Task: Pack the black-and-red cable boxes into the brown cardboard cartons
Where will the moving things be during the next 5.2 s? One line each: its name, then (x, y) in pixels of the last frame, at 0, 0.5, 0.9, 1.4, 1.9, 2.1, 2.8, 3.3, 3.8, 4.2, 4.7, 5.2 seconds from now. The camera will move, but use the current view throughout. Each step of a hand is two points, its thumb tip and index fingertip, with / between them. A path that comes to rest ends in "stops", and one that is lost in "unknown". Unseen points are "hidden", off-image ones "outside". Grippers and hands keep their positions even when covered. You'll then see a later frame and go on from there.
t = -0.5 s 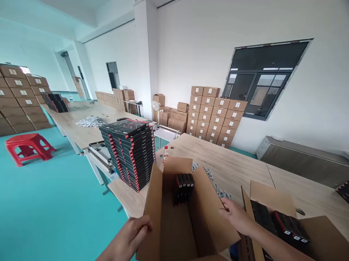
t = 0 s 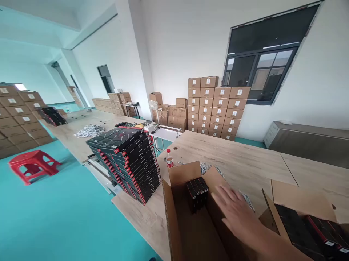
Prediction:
open brown cardboard carton: (199, 221) (164, 185) (164, 185) (164, 185) (201, 209) (204, 213) (212, 221) (210, 221) (210, 221) (209, 220) (209, 216) (212, 222)
bunch of black-and-red cable boxes: (127, 141) (127, 141) (125, 146) (145, 150) (187, 184) (182, 185) (180, 186) (181, 188) (180, 188) (180, 190) stops
right hand: (230, 216)/(211, 196) (151, 146)/(158, 143) (132, 131)/(135, 137) (160, 133)/(162, 135) (198, 172)/(200, 168) (188, 181)/(191, 167) (176, 195)/(180, 180) (175, 199)/(181, 184) (179, 203)/(181, 188) (183, 203)/(182, 191) (186, 210)/(183, 205) (175, 194)/(176, 206)

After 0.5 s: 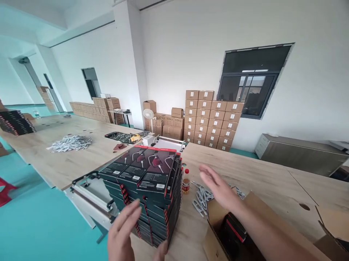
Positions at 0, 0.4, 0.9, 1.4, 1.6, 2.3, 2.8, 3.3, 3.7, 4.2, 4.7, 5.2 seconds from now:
open brown cardboard carton: (240, 236) (240, 236) (240, 236) outside outside outside outside outside outside outside outside outside
bunch of black-and-red cable boxes: (159, 173) (162, 173) (205, 182) (252, 225) (241, 226) (230, 224) (226, 226) (224, 226) (222, 227) (223, 230) (223, 228) (224, 232)
left hand: (156, 235)/(141, 209) (161, 205)/(162, 188) (190, 206)/(210, 200) (218, 220)/(221, 200) (214, 228)/(221, 204) (218, 222)/(220, 201) (218, 221)/(215, 207) (210, 228)/(214, 210) (210, 229)/(217, 214) (208, 212)/(204, 203) (220, 223)/(220, 215) (221, 224)/(222, 220)
right hand: (201, 172)/(198, 166) (167, 151)/(166, 157) (217, 157)/(212, 158) (260, 206)/(254, 199) (244, 218)/(240, 197) (224, 238)/(227, 215) (221, 244)/(221, 218) (228, 250)/(222, 225) (228, 247)/(221, 227) outside/(232, 252) (216, 235)/(223, 254) (235, 232)/(219, 238)

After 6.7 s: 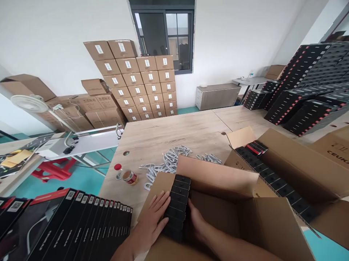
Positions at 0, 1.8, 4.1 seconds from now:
open brown cardboard carton: (215, 217) (215, 223) (214, 230)
bunch of black-and-red cable boxes: (176, 219) (169, 223) (169, 223)
bunch of black-and-red cable boxes: (27, 228) (27, 228) outside
left hand: (166, 214)/(170, 196) (165, 214)/(172, 197) outside
right hand: (186, 196)/(175, 200) (182, 214)/(180, 216) unknown

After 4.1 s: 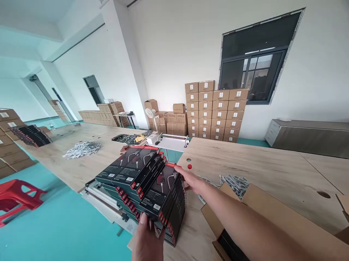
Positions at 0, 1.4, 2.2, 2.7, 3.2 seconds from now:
bunch of black-and-red cable boxes: (161, 192) (281, 239) (268, 235) (269, 229) (268, 223)
black-and-red cable box: hidden hidden hidden (308, 248) (302, 243)
left hand: (145, 210)/(149, 208) (263, 259)/(265, 211) (250, 251)/(264, 223) (259, 240)/(269, 228) (269, 245)/(277, 253)

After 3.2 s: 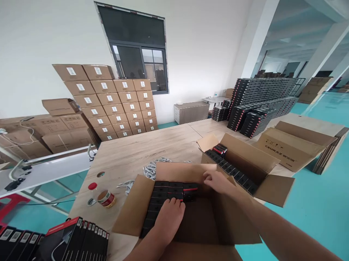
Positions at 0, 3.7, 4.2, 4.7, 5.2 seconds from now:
right hand: (207, 182)/(202, 178) (192, 211)/(186, 194) (169, 211)/(166, 200) (166, 216)/(167, 200) (165, 218)/(167, 200)

